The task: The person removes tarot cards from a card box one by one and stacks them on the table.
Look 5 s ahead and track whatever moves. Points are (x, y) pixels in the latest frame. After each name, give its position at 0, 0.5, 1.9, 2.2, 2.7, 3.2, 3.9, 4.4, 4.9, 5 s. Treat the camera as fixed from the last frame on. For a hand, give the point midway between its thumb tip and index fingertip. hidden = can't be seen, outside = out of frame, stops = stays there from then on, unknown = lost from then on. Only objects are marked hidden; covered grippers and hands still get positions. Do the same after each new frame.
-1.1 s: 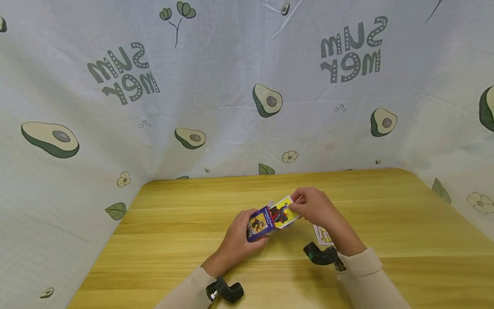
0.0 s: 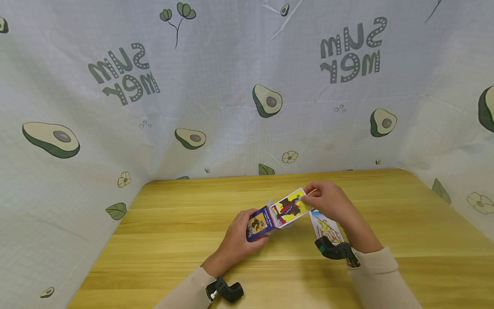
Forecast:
yellow tarot card with dark figure: (291, 208) (295, 204) (317, 202) (323, 205) (327, 207) (333, 210) (330, 217) (327, 220) stops
right hand: (312, 198) (318, 195) (332, 188) (336, 188) (340, 192) (345, 197) (345, 206) (343, 210) stops

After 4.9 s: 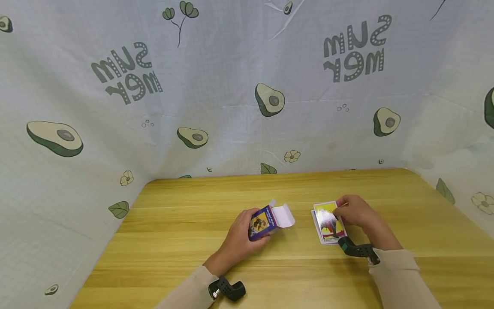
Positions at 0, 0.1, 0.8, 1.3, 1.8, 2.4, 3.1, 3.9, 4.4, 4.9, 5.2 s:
right hand: (346, 212) (346, 212) (347, 214) (346, 215) (346, 217) (345, 217) (345, 216) (337, 208) (319, 204) (306, 203) (297, 206)

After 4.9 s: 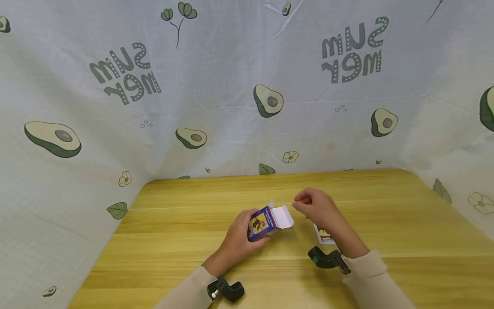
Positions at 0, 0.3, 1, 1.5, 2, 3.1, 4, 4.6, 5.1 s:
white tarot card with red-orange figure: hidden hidden hidden (275, 216) (278, 215) (283, 213) (290, 208) (300, 202) (311, 202)
right hand: (304, 204) (296, 206) (287, 219) (288, 220) (292, 218) (304, 209) (316, 201) (327, 195) (333, 189)

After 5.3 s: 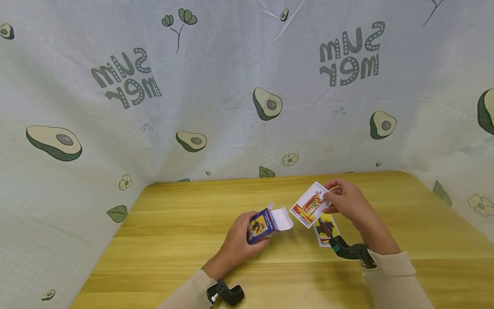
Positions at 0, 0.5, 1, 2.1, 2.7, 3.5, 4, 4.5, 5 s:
white tarot card with red-orange figure: (312, 204) (317, 211) (323, 214) (327, 221) (326, 223) (325, 225) stops
right hand: (333, 192) (334, 194) (336, 197) (342, 209) (341, 211) (342, 214) (342, 216) stops

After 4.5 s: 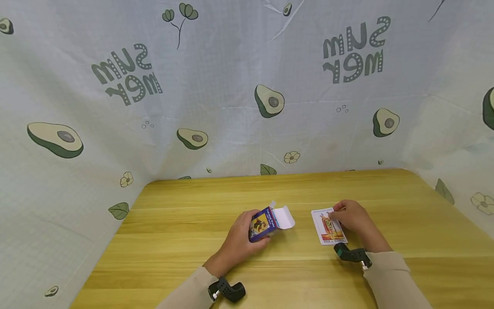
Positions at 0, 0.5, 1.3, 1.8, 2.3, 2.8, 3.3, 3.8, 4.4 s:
right hand: (344, 215) (343, 216) (343, 216) (339, 210) (327, 206) (312, 205) (301, 205) (291, 211) (288, 219)

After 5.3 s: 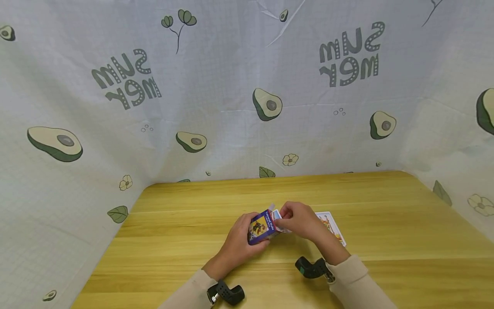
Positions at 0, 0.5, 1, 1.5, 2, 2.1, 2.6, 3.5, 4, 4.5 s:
white card with red text: (276, 217) (279, 219) (281, 219) (283, 218) (285, 216) (286, 216) (290, 214) (297, 210) (302, 206) (310, 202)
right hand: (288, 222) (292, 219) (297, 215) (301, 213) (306, 210) (307, 210) (312, 207) (320, 202) (324, 200) (331, 191)

